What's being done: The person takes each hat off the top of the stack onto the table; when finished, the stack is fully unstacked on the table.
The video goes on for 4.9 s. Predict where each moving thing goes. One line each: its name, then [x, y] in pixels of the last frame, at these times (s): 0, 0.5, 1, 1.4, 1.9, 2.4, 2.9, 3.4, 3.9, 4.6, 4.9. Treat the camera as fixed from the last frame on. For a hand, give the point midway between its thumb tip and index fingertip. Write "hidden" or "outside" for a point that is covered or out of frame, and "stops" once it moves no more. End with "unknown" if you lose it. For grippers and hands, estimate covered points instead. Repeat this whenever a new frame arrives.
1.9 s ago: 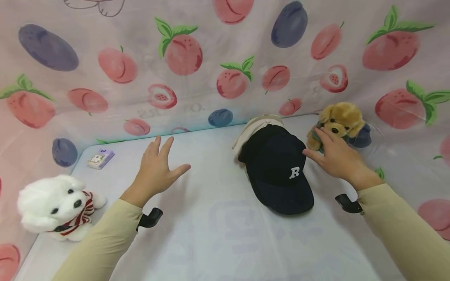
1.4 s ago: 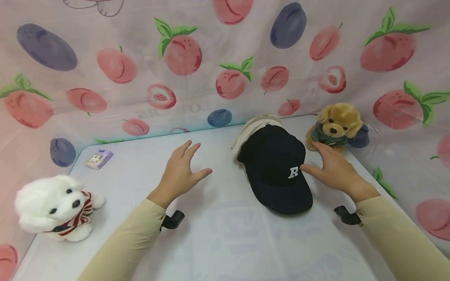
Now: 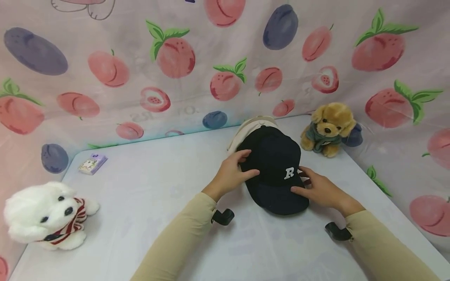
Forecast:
navy cap with white R: [275, 169] [275, 170] [275, 173] [277, 173] [266, 176] [250, 178] [230, 180] [212, 180] [202, 175] [193, 165] [191, 163]
left hand: [255, 161] [256, 161] [257, 163] [256, 161] [242, 160] [221, 163] [200, 166] [183, 166] [174, 163] [168, 152] [166, 149]
right hand: [295, 177] [294, 177] [294, 177] [295, 175] [290, 178] [276, 180] [258, 183] [242, 181] [230, 176] [217, 169] [214, 166]

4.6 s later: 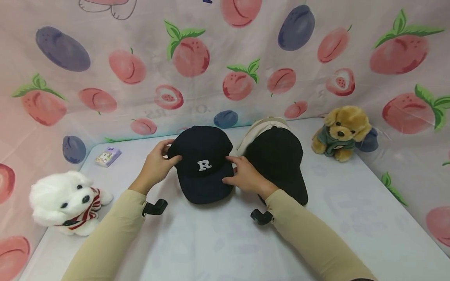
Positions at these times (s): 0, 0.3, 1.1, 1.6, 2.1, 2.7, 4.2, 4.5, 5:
navy cap with white R: [202, 162] [200, 160] [184, 156] [174, 156] [165, 155] [157, 155] [146, 153] [144, 150] [144, 149]
left hand: [179, 148] [178, 146] [166, 139] [160, 136] [154, 135] [147, 135] [134, 132] [132, 130] [132, 127]
right hand: [226, 167] [223, 165] [207, 164] [196, 165] [186, 164] [179, 166] [166, 174] [167, 174] [170, 172]

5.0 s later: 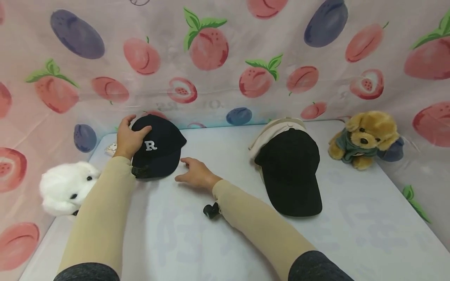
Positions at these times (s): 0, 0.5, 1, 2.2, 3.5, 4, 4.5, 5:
left hand: [143, 119] [157, 115] [187, 124] [260, 148] [276, 152] stops
right hand: [180, 168] [192, 163] [223, 159] [307, 170] [312, 182] [311, 181] [313, 181] [312, 185]

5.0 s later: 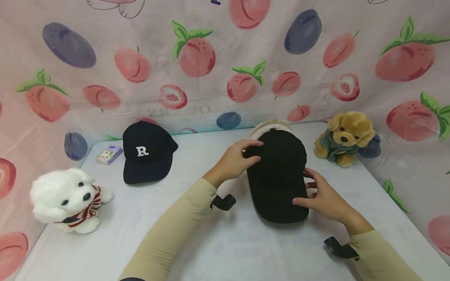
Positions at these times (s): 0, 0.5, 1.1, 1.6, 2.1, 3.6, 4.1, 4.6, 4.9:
plain black cap: [276, 173] [265, 173] [244, 168] [226, 163] [212, 158] [198, 149] stops
left hand: [262, 151] [248, 147] [227, 142] [206, 139] [192, 136] [185, 130] [187, 129] stops
right hand: [298, 182] [289, 182] [269, 180] [249, 175] [231, 167] [212, 157] stops

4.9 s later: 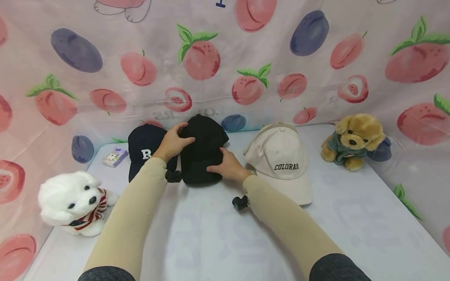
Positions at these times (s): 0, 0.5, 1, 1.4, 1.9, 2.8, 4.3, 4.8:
right hand: [215, 157] [214, 156] [212, 156] [210, 156] [213, 158] [265, 165] [301, 178] [300, 175]

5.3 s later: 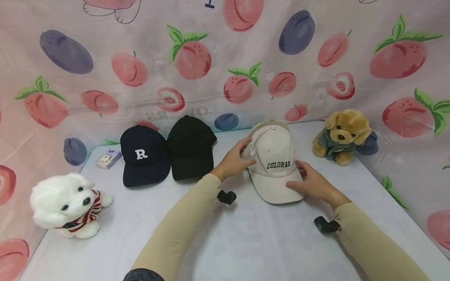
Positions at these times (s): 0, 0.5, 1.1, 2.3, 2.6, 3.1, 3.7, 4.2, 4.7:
white COLORADO cap: [275, 164] [276, 167] [277, 169] [271, 168] [259, 168] [234, 173] [202, 179] [175, 184] [155, 191]
left hand: [255, 148] [259, 150] [261, 152] [252, 146] [238, 144] [211, 148] [180, 154] [156, 156] [138, 155]
right hand: [291, 171] [291, 170] [292, 170] [290, 168] [282, 171] [259, 176] [227, 182] [203, 188] [184, 193]

